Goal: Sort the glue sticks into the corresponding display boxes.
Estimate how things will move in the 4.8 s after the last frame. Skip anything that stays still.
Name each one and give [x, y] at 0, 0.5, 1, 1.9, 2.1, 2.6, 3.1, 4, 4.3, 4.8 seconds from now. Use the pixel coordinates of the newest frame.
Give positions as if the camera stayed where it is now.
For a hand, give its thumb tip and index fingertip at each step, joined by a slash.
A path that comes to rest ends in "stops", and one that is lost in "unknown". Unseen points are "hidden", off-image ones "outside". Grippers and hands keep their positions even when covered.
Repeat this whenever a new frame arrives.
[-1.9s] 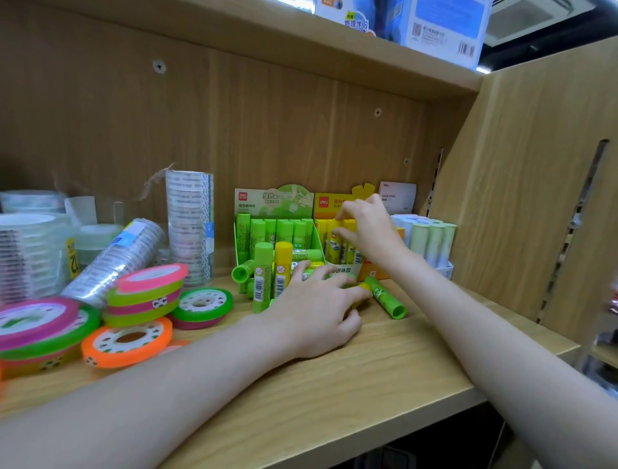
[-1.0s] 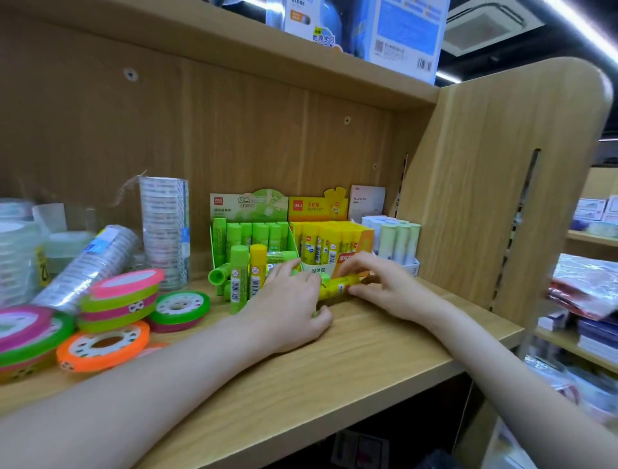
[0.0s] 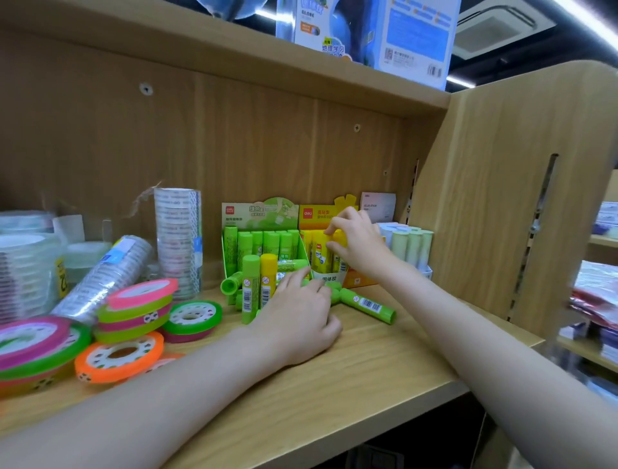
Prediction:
yellow glue stick: [268, 278] [268, 278] [268, 278] [283, 286] [274, 288] [284, 286] [312, 259] [315, 231] [302, 241] hidden
green glue stick: [367, 306] [361, 319] [287, 336] stops
left hand: [337, 306]/[330, 278] [340, 323]/[327, 324] [280, 342]/[272, 324] [282, 330]/[309, 293] [307, 365]/[341, 338] [301, 345]/[306, 312] [298, 340]/[301, 328] [290, 332]/[299, 324] stops
right hand: [324, 238]/[326, 231] [355, 310]/[341, 296] [304, 288]/[298, 257] [328, 240]/[331, 222] [329, 246]/[332, 231] [292, 284]/[283, 266] [330, 244]/[329, 225] [318, 232]/[315, 205] [305, 238]/[312, 222] [315, 237]/[295, 216]

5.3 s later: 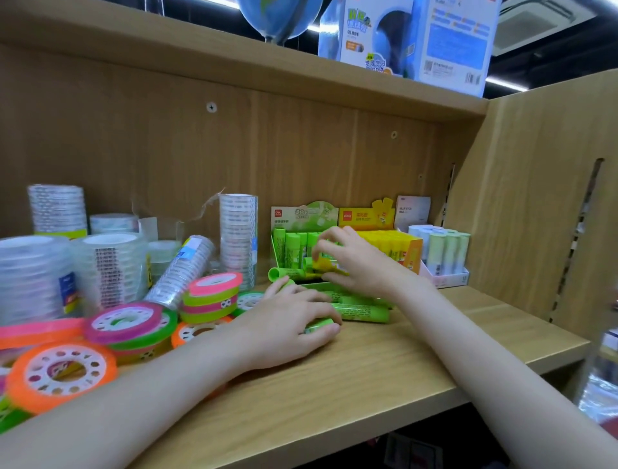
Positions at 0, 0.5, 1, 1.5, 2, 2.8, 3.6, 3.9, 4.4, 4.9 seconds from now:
yellow glue stick: [326, 264] [372, 250] hidden hidden hidden hidden hidden hidden hidden hidden
yellow glue stick: hidden [326, 270] [326, 270] [322, 266] [370, 226] [376, 252] hidden hidden hidden hidden
green glue stick: [367, 302] [367, 302] [367, 302] [367, 302] [367, 302] [367, 302] [371, 305] [388, 275] [338, 243] [355, 232]
left hand: [343, 322]/[349, 315] [341, 321]/[349, 316] [342, 321]/[350, 315] [342, 320]/[350, 316] [341, 321]/[349, 317] [341, 322]/[349, 316] [342, 321]/[348, 317] [339, 315]/[339, 305] [328, 309]/[328, 286] [328, 311]/[326, 287]
right hand: [322, 270]/[313, 255] [353, 245]/[362, 234] [352, 237]/[343, 223] [318, 269]/[298, 258] [361, 224]/[369, 217] [372, 238]/[362, 233] [379, 303]/[371, 301] [390, 264]/[390, 249] [338, 232]/[342, 226] [344, 237]/[349, 233]

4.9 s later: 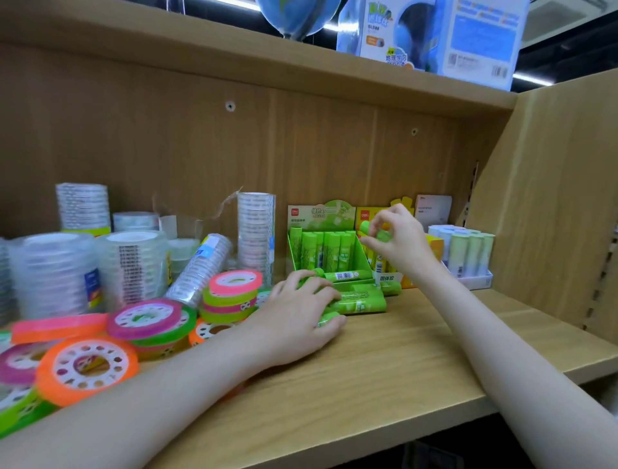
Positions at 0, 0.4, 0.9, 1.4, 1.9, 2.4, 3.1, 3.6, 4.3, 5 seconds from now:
green glue stick: [375, 232] [362, 245] [360, 250] [356, 252] hidden hidden hidden hidden hidden hidden
green glue stick: [348, 276] [348, 276] [348, 276] [348, 276] [352, 255] [361, 257] stops
green glue stick: [388, 287] [388, 287] [388, 287] [388, 287] [388, 287] [388, 287] [388, 287] [392, 270] [386, 238] [383, 261]
right hand: [362, 236]/[367, 232] [351, 239]/[365, 216] [355, 239]/[361, 226] [373, 241]/[354, 227] [355, 252]/[354, 240] [355, 250]/[363, 237] [401, 264]/[387, 267] [397, 267]/[395, 254] [384, 229]/[384, 219] [378, 266]/[374, 255]

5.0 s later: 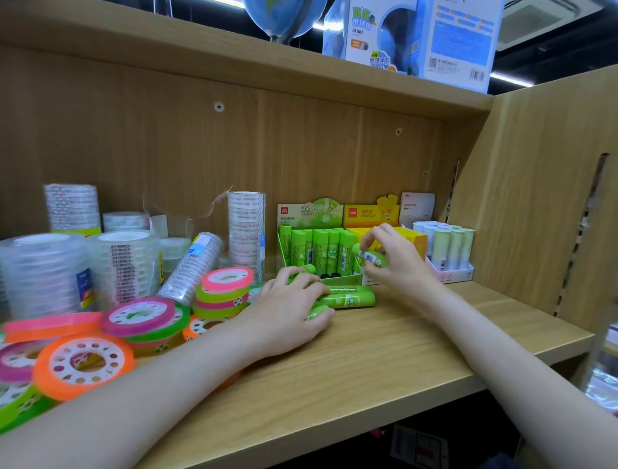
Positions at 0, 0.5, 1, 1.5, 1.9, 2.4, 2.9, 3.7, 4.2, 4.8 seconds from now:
green glue stick: [348, 300] [348, 300] [348, 300] [348, 300] [348, 300] [348, 300] [348, 300] [348, 300] [348, 300] [335, 238]
green glue stick: [370, 256] [364, 249] [356, 253] [355, 254] [355, 256] hidden hidden hidden hidden hidden
green glue stick: [302, 271] [302, 271] [301, 273] [302, 275] [336, 231] [335, 253] [336, 254] [336, 254] [336, 254] hidden
green glue stick: [347, 289] [347, 289] [347, 289] [347, 289] [347, 289] [347, 289] [347, 289] [360, 234] [354, 254] hidden
left hand: [336, 306]/[333, 283] [336, 307]/[333, 283] [335, 308]/[329, 287] [334, 309]/[329, 287] [335, 308]/[330, 287] [335, 309]/[329, 288] [335, 310]/[330, 290] [335, 306]/[337, 286] [335, 307]/[336, 285] [324, 299]/[314, 264]
right hand: [366, 262]/[361, 251] [358, 249]/[368, 227] [360, 240]/[357, 230] [316, 269]/[303, 257] [347, 224]/[344, 214] [336, 237]/[333, 225] [369, 251]/[352, 249] [360, 225]/[368, 215] [366, 248]/[347, 228] [338, 232]/[334, 214]

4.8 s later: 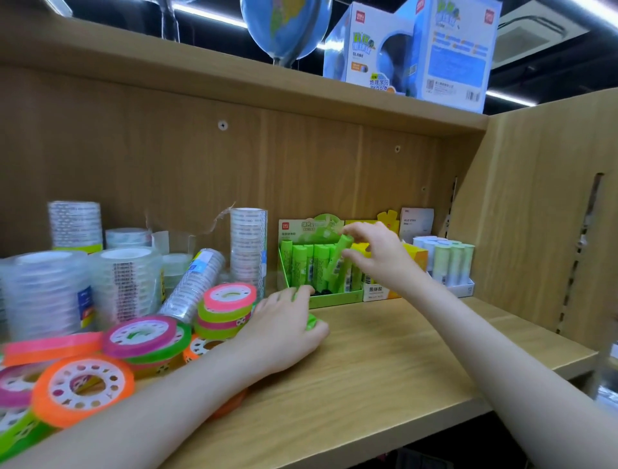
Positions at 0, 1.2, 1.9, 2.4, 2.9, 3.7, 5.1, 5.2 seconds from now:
green glue stick: [338, 256] [335, 276] [335, 276] hidden hidden hidden hidden hidden
green glue stick: hidden [311, 332] [336, 320] [344, 255] [345, 272] hidden hidden hidden
green glue stick: hidden [282, 356] [288, 331] [312, 325] [303, 284] [292, 277] [290, 281] [301, 282]
green glue stick: hidden [310, 318] [311, 315] [313, 313] [313, 313] [326, 230] hidden hidden
left hand: [326, 316]/[316, 280] [318, 346]/[315, 289] [308, 314]/[316, 303] [322, 324]/[325, 303] [309, 272]/[309, 242] [296, 267]/[300, 241] [297, 275]/[290, 223] [289, 271]/[295, 233]
right hand: [340, 248]/[336, 230] [336, 318]/[326, 315] [345, 324]/[335, 307] [343, 247]/[355, 230] [338, 263]/[337, 244] [337, 226]/[346, 216] [293, 274]/[276, 253] [301, 267]/[289, 252]

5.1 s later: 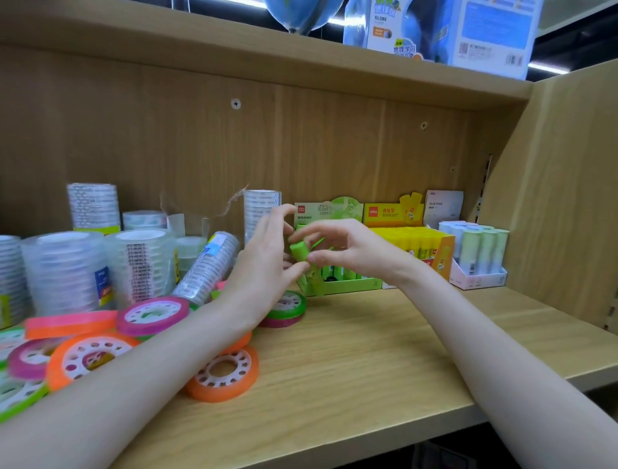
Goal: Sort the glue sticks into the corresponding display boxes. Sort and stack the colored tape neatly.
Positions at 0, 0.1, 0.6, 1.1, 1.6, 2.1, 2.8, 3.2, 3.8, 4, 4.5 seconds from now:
green glue stick: [303, 265] [315, 266] [348, 253] hidden hidden hidden hidden hidden hidden hidden hidden
green glue stick: [300, 245] [300, 245] [300, 245] [300, 241] [330, 208] hidden hidden hidden hidden hidden hidden
green tape roll: [286, 304] [286, 304] [286, 304] [286, 304] [286, 304] [286, 304] [286, 304] [286, 304] [286, 304] [295, 325] [284, 333]
purple tape roll: [282, 320] [282, 320] [282, 320] [282, 320] [282, 320] [282, 320] [282, 320] [282, 320] [282, 320] [284, 333] [281, 350]
left hand: [311, 258]/[303, 204] [303, 255]/[309, 215] [308, 281]/[318, 277] [308, 283]/[321, 272] [307, 283]/[319, 274] [307, 282]/[319, 275] [306, 283]/[317, 279] [306, 282]/[319, 279] [256, 246]/[276, 248] [225, 303]/[228, 290] [167, 359]/[196, 330]
right hand: [306, 257]/[289, 236] [315, 251]/[302, 236] [331, 238]/[333, 229] [299, 230]/[294, 218] [334, 188]/[339, 180] [354, 211]/[369, 212] [335, 249]/[342, 227] [338, 235]/[337, 232] [297, 287]/[289, 281] [283, 335]/[283, 319] [207, 313]/[226, 281]

